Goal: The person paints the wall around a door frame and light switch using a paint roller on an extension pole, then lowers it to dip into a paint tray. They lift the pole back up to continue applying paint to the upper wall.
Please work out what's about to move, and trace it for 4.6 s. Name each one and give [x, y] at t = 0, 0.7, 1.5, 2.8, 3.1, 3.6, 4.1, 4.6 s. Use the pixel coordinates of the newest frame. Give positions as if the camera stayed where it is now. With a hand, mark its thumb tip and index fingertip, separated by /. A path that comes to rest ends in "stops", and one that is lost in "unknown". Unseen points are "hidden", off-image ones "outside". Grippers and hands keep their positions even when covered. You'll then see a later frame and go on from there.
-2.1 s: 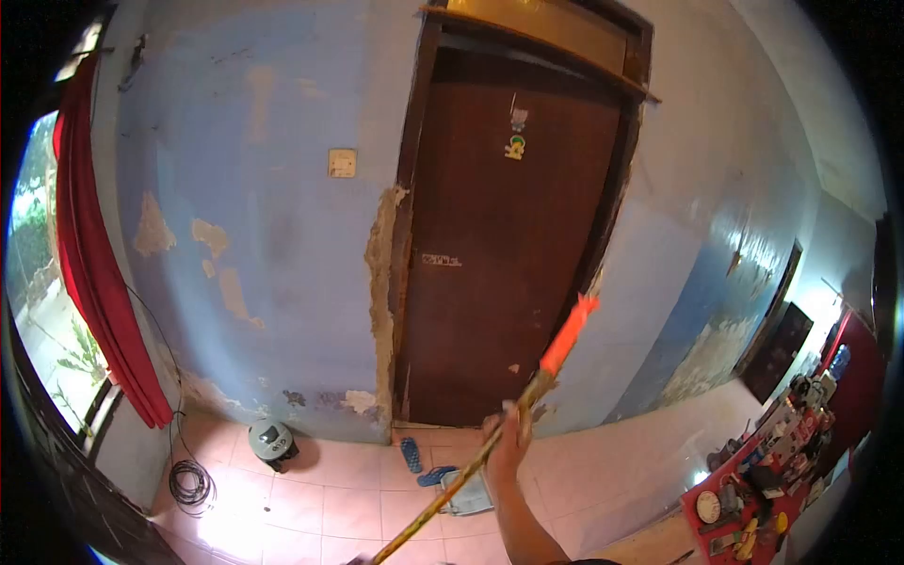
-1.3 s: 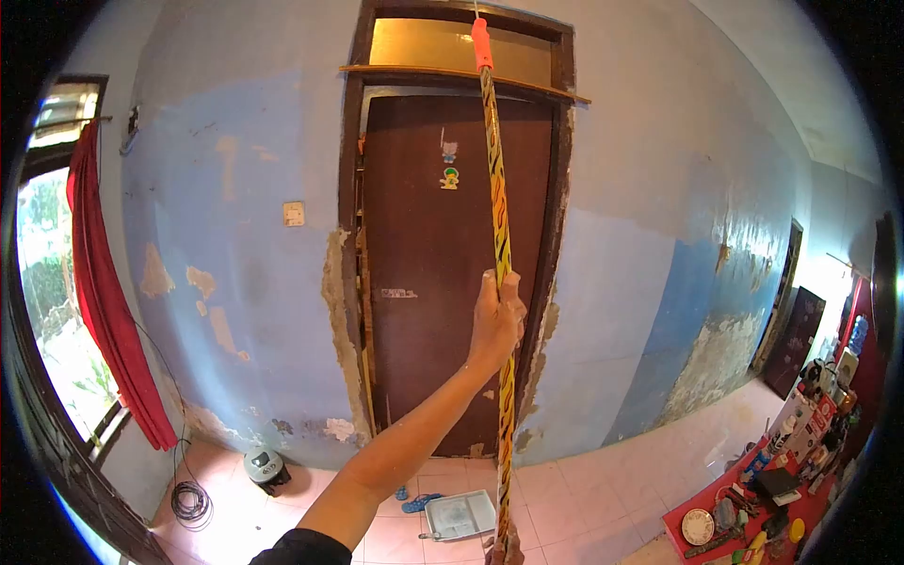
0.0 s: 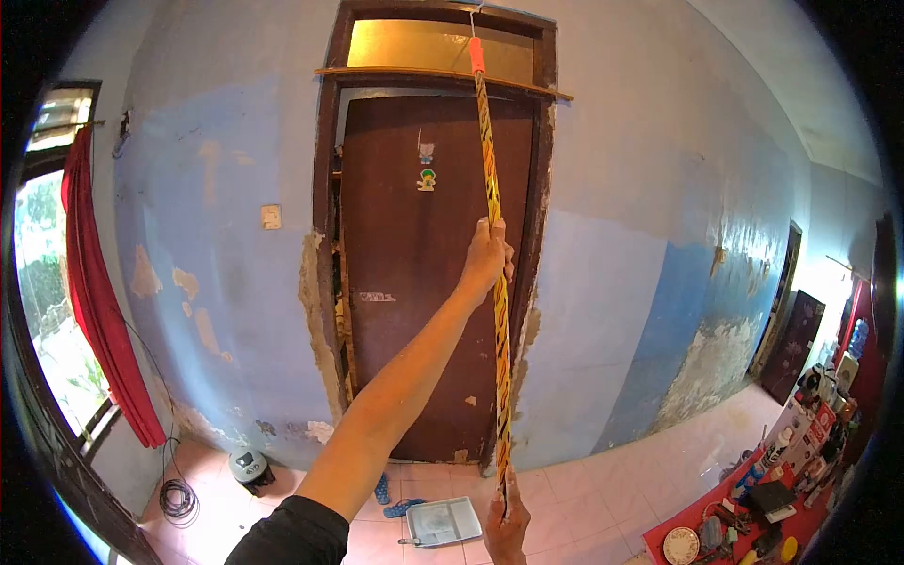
paint roller on yellow striped extension pole: [499, 247] [487, 226] [473, 238] [494, 251] [502, 238] [507, 162] [502, 249] [509, 167]
left hand: [504, 219]/[504, 230] [468, 330]/[472, 326] [419, 394]/[432, 392] [488, 414]/[487, 391] [500, 404]/[498, 385] [464, 410]/[467, 393] [507, 389]/[506, 375] [500, 373]/[498, 351]
right hand: [496, 496]/[509, 473] [492, 453]/[502, 425] [476, 460]/[486, 434] [490, 489]/[504, 466] [505, 456]/[519, 430] [528, 359]/[540, 327] [507, 478]/[516, 453] [522, 350]/[533, 322]

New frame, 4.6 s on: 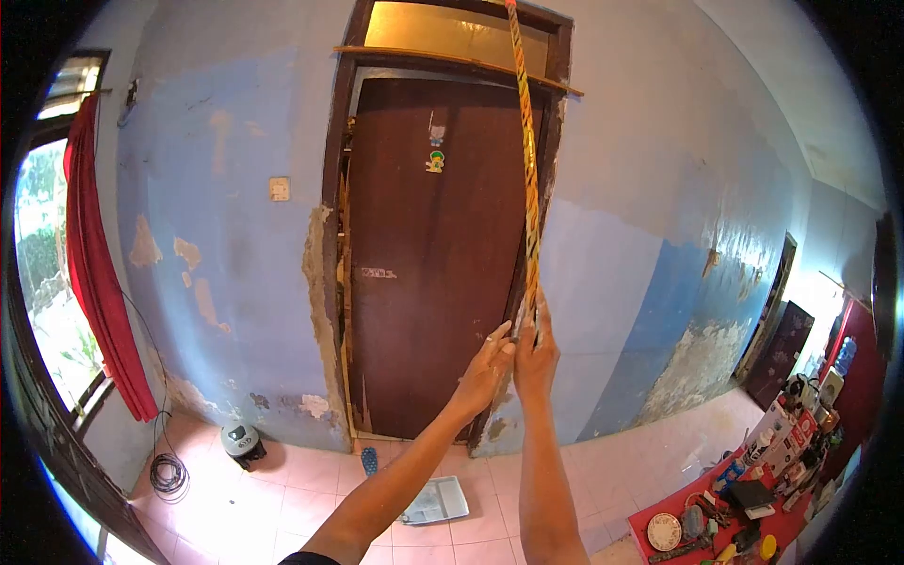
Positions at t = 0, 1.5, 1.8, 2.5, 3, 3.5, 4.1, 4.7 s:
paint roller on yellow striped extension pole: [530, 155] [442, 221] [434, 203] [426, 204] [428, 209] [424, 119] [413, 119] [428, 219]
left hand: [511, 343]/[506, 324] [437, 363]/[435, 338] [421, 365]/[419, 342] [381, 379]/[383, 357] [373, 381]/[378, 358] [375, 392]/[376, 368] [359, 397]/[364, 375] [379, 417]/[379, 394]
right hand: [531, 322]/[541, 298] [428, 450]/[443, 424] [418, 423]/[434, 396] [416, 423]/[431, 395] [416, 437]/[432, 411] [427, 314]/[442, 285] [415, 312]/[432, 280] [412, 451]/[425, 425]

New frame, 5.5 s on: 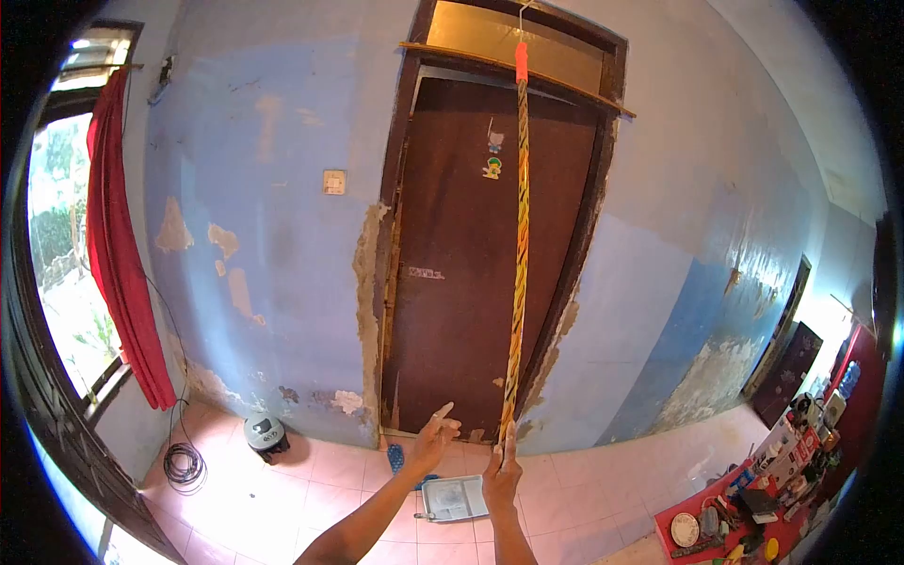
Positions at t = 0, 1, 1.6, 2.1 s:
paint roller on yellow striped extension pole: [523, 233] [515, 224] [528, 139] [522, 217]
left hand: [455, 423]/[453, 407] [437, 433]/[435, 415] [428, 435]/[425, 418] [459, 424]/[461, 418]
right hand: [501, 444]/[514, 419] [491, 439]/[505, 413] [519, 314]/[532, 285] [490, 442]/[508, 417]

